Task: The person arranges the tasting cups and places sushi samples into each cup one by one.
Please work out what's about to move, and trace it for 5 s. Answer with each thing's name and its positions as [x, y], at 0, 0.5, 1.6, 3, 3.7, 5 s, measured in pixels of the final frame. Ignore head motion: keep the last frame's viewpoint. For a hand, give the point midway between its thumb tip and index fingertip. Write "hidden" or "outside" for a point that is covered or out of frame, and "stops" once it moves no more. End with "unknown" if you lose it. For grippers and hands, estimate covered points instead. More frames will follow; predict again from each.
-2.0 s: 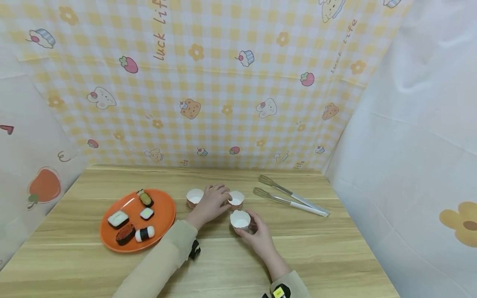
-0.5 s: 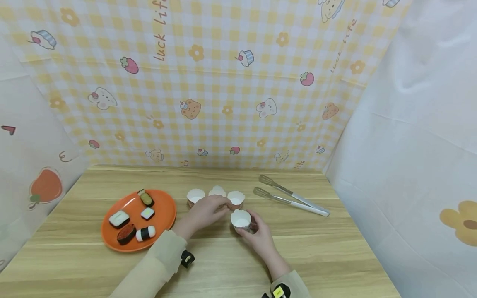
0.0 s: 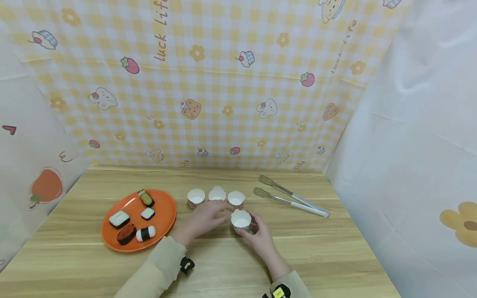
left hand: [230, 216] [229, 220] [232, 227] [231, 230] [231, 230] [225, 224]

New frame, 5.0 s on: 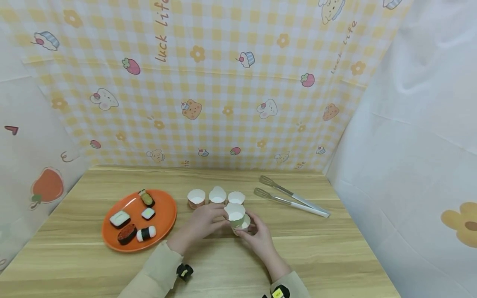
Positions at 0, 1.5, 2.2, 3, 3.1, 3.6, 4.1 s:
green paper tasting cup: [235, 215] [209, 216] [200, 217] [194, 219] stops
left hand: [225, 224] [200, 227] [192, 228] [186, 231] stops

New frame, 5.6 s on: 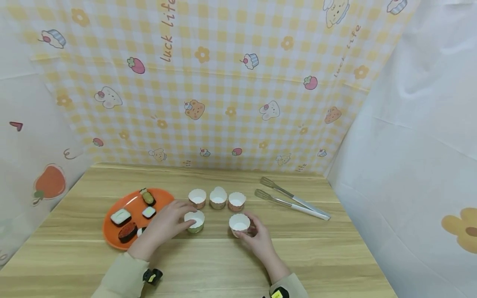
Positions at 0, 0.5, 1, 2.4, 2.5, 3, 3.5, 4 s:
left hand: [194, 218] [206, 215] [221, 218] [229, 229] [229, 230] [227, 234] stops

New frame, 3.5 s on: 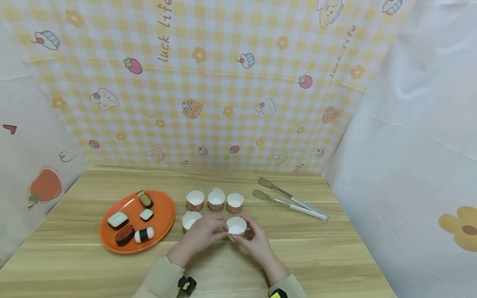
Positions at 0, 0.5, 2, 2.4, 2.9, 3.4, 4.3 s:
white patterned paper tasting cup: [236, 228] [236, 228] [224, 224] [222, 223] [221, 222] stops
left hand: [225, 236] [224, 236] [214, 232] [212, 230] [211, 229] [210, 229] [209, 225]
right hand: [234, 227] [233, 228] [247, 220] [262, 219] [276, 213] [290, 208] [298, 206]

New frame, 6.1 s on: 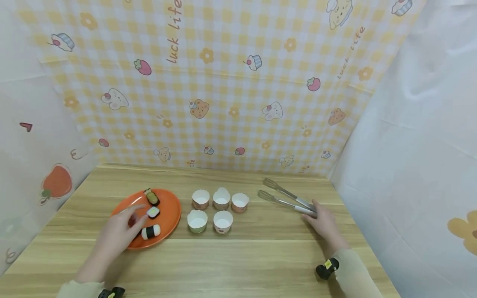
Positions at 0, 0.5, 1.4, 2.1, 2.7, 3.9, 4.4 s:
metal serving tongs: [296, 202] [296, 204] [295, 207] [295, 209] [294, 207] [275, 199] [263, 199]
left hand: [144, 212] [119, 218] [100, 226] [106, 232] stops
right hand: [306, 207] [304, 209] [302, 217] [301, 217] [302, 217] [284, 210] [274, 210]

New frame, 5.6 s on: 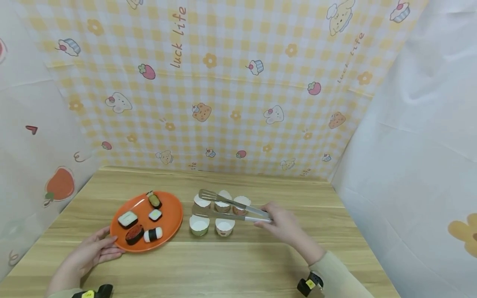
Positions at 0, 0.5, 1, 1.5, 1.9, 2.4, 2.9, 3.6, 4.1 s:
metal serving tongs: [240, 211] [230, 216] [221, 219] [215, 225] [209, 226] [206, 231] [202, 232] [199, 234] [197, 235]
right hand: [254, 219] [244, 222] [236, 225] [229, 228] [223, 231] [219, 236] [216, 239] [213, 243] [210, 245]

